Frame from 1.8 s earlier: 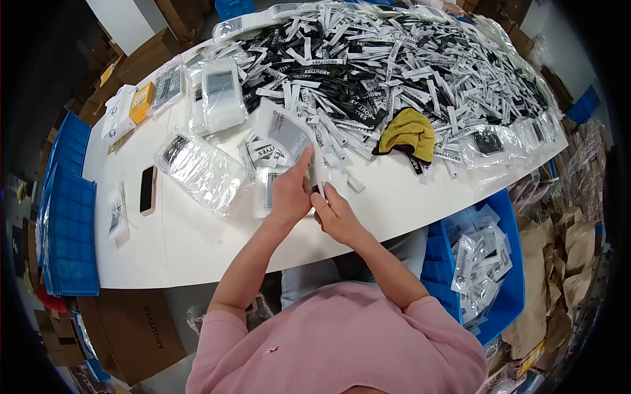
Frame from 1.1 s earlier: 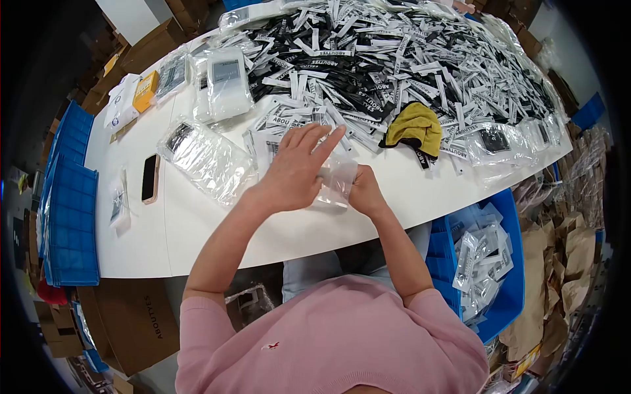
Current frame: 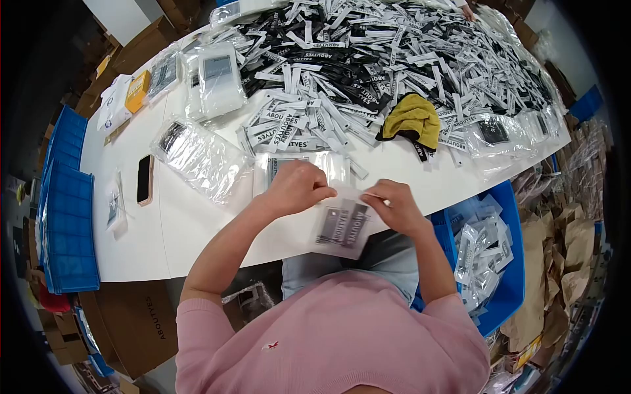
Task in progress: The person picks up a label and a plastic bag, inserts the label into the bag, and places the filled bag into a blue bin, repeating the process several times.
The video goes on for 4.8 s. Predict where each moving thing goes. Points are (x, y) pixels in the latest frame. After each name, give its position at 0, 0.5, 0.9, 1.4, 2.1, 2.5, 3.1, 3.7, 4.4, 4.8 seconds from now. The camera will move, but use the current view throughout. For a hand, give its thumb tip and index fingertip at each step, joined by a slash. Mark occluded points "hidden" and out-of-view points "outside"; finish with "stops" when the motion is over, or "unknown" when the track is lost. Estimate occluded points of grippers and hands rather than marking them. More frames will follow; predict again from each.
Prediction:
clear plastic bag with gray print: (299, 169) (299, 169) (299, 169) (299, 169) (306, 170) (306, 182) (333, 169) (335, 141) (321, 120) (314, 141)
black and white ABOUTYES labels: hidden hidden hidden (356, 100) (389, 161) (372, 179) (353, 181) (345, 186) (327, 158) (308, 148)
left hand: (329, 192)/(317, 191) (316, 203)/(320, 170) (306, 204)/(307, 181) (305, 203)/(304, 180) (295, 182)/(297, 172) (319, 182)/(329, 168) (334, 184)/(339, 182) (324, 183)/(334, 169) (319, 170)/(323, 129) (343, 193)/(364, 152)
right hand: (366, 198)/(368, 197) (382, 134)/(380, 128) (368, 131)/(367, 126) (356, 111)/(361, 104) (373, 158)/(375, 163) (356, 178)/(361, 181) (334, 192)/(337, 187) (339, 191)/(342, 176) (325, 175)/(324, 168) (341, 174)/(339, 174)

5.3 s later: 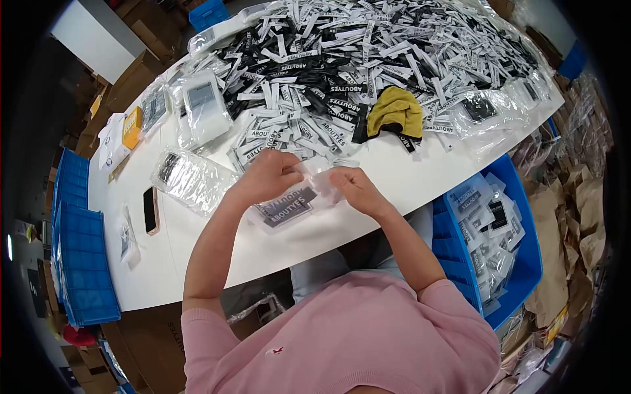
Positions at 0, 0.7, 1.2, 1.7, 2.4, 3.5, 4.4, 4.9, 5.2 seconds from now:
clear plastic bag with gray print: (291, 202) (309, 223) hidden hidden hidden hidden hidden hidden hidden
black and white ABOUTYES labels: (287, 207) (311, 225) hidden hidden hidden hidden hidden hidden hidden
clear plastic bag with gray print: (264, 194) (264, 194) (264, 194) (264, 194) (264, 194) (289, 188) (315, 181) (285, 133) (279, 130)
black and white ABOUTYES labels: hidden hidden hidden hidden (341, 103) (352, 177) (318, 197) (326, 169) (326, 172)
left hand: (298, 177)/(294, 177) (312, 193)/(310, 191) (302, 209)/(304, 182) (298, 207)/(298, 190) (300, 206)/(296, 189) (309, 195)/(319, 177) (317, 192)/(318, 179) (288, 171)/(295, 144) (303, 181)/(319, 149)
right hand: (325, 179)/(321, 185) (325, 198)/(331, 197) (427, 147)/(429, 143) (334, 146)/(338, 138) (342, 112)/(348, 106) (335, 180)/(341, 186) (321, 201)/(315, 186) (319, 178)/(325, 167) (314, 174)/(316, 173)

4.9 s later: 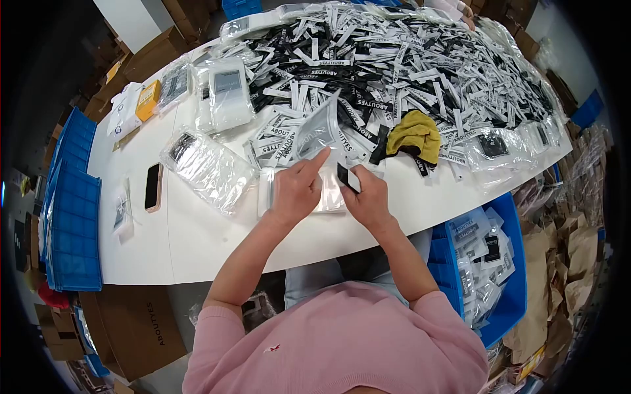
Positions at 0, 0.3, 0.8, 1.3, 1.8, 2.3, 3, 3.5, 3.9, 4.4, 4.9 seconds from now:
clear plastic bag with gray print: (319, 136) (312, 132) (297, 146) (306, 153) (317, 200) (299, 228) (449, 249) hidden hidden hidden hidden
black and white ABOUTYES labels: (348, 178) (346, 181) (319, 181) (307, 158) (312, 200) (300, 231) (450, 249) hidden hidden hidden hidden
clear plastic bag with gray print: (276, 191) (276, 191) (276, 191) (276, 191) (276, 191) (276, 191) (276, 191) (276, 191) (276, 191) (276, 191) (304, 191)
black and white ABOUTYES labels: hidden hidden hidden hidden hidden hidden hidden hidden (383, 138) (387, 151) (367, 190)
left hand: (312, 174)/(327, 149) (325, 186)/(349, 159) (309, 182)/(316, 148) (327, 201)/(344, 166) (309, 179)/(332, 149) (325, 188)/(312, 194) (286, 208)/(284, 204) (316, 215)/(316, 184) (313, 213)/(311, 188) (311, 212)/(311, 192) (317, 194)/(325, 180)
right hand: (340, 186)/(348, 177) (335, 181)/(335, 181) (321, 194)/(319, 193) (331, 189)/(332, 188) (332, 198)/(327, 196) (328, 202)/(330, 203) (467, 213)/(468, 213) (348, 170)/(350, 167) (375, 135)/(390, 132) (374, 147)/(381, 155) (354, 188)/(360, 195)

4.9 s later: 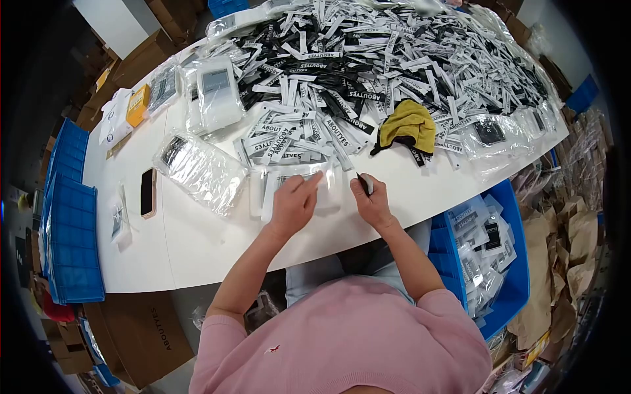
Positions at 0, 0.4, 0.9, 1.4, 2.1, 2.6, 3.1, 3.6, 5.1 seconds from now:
clear plastic bag with gray print: (295, 192) (313, 191) (320, 172) (289, 140) (270, 159) (277, 165) (289, 207) (299, 227) hidden
black and white ABOUTYES labels: (363, 183) (358, 175) (335, 197) (344, 181) (315, 168) (296, 167) (285, 212) (307, 230) hidden
left hand: (311, 190)/(319, 176) (341, 212)/(334, 178) (328, 203)/(333, 195) (311, 184)/(331, 160) (330, 200)/(336, 165) (336, 207)/(343, 171) (303, 189)/(306, 178) (318, 189)/(312, 196) (297, 200)/(301, 185)
right hand: (349, 182)/(356, 189) (343, 186)/(346, 192) (335, 205)/(336, 195) (339, 193)/(345, 182) (330, 180)/(323, 184) (325, 191)/(321, 192) (328, 195)/(322, 196) (330, 197)/(333, 200) (344, 101)/(340, 107)

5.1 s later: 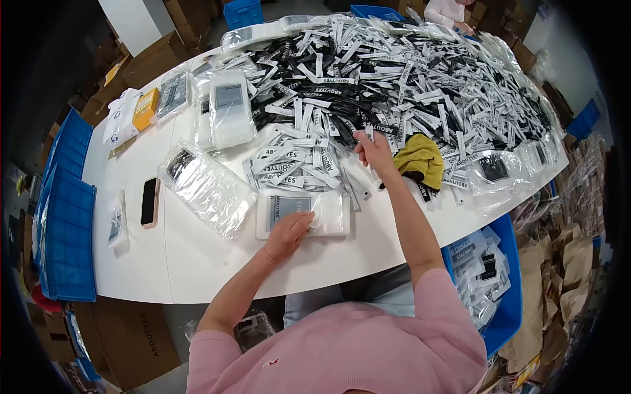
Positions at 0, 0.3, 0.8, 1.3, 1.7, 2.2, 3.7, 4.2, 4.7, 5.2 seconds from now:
clear plastic bag with gray print: (302, 213) (302, 213) (302, 213) (302, 213) (310, 219) (328, 222) (340, 188) (362, 206) (353, 217) (329, 262)
black and white ABOUTYES labels: (369, 135) (349, 130) (364, 170) (378, 198) (369, 224) (363, 213) (328, 214) (336, 205) (316, 208) (313, 260)
left hand: (306, 229)/(311, 216) (301, 229)/(312, 215) (303, 230)/(311, 221) (308, 227)/(310, 218) (308, 214)/(312, 198) (351, 244)/(344, 221) (328, 223)/(352, 201) (331, 231)/(353, 197) (346, 245)/(362, 203) (329, 228)/(322, 231)
right hand: (360, 134)/(355, 138) (346, 138)/(351, 132) (357, 180)/(364, 173) (366, 194)/(369, 195) (356, 224)/(365, 224) (349, 223)/(352, 226) (334, 218)/(334, 195) (345, 236)/(343, 234) (340, 230)/(343, 232) (345, 233)/(348, 241)

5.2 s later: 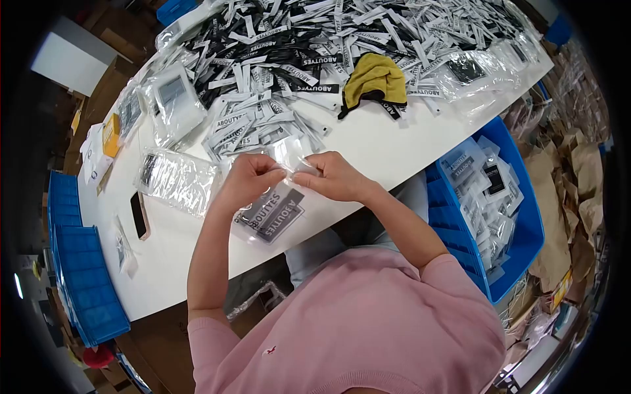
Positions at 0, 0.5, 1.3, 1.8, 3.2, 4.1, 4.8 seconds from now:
clear plastic bag with gray print: (271, 210) (287, 216) hidden hidden hidden hidden hidden
black and white ABOUTYES labels: (274, 214) (288, 216) hidden hidden hidden hidden hidden
clear plastic bag with gray print: (263, 166) (263, 166) (263, 166) (263, 166) (266, 213) (281, 171) (271, 149)
black and white ABOUTYES labels: hidden hidden hidden (314, 57) (332, 171) (303, 214) (313, 150)
left hand: (281, 175)/(277, 180) (284, 185)/(286, 180) (293, 188)/(286, 155) (276, 181)/(273, 165) (303, 222)/(313, 204) (287, 195)/(288, 178) (296, 159)/(305, 129)
right hand: (296, 175)/(308, 183) (300, 187)/(308, 184) (338, 106)/(336, 99) (308, 59)/(312, 57) (318, 181)/(322, 190) (299, 224)/(294, 214) (301, 152)/(294, 149)

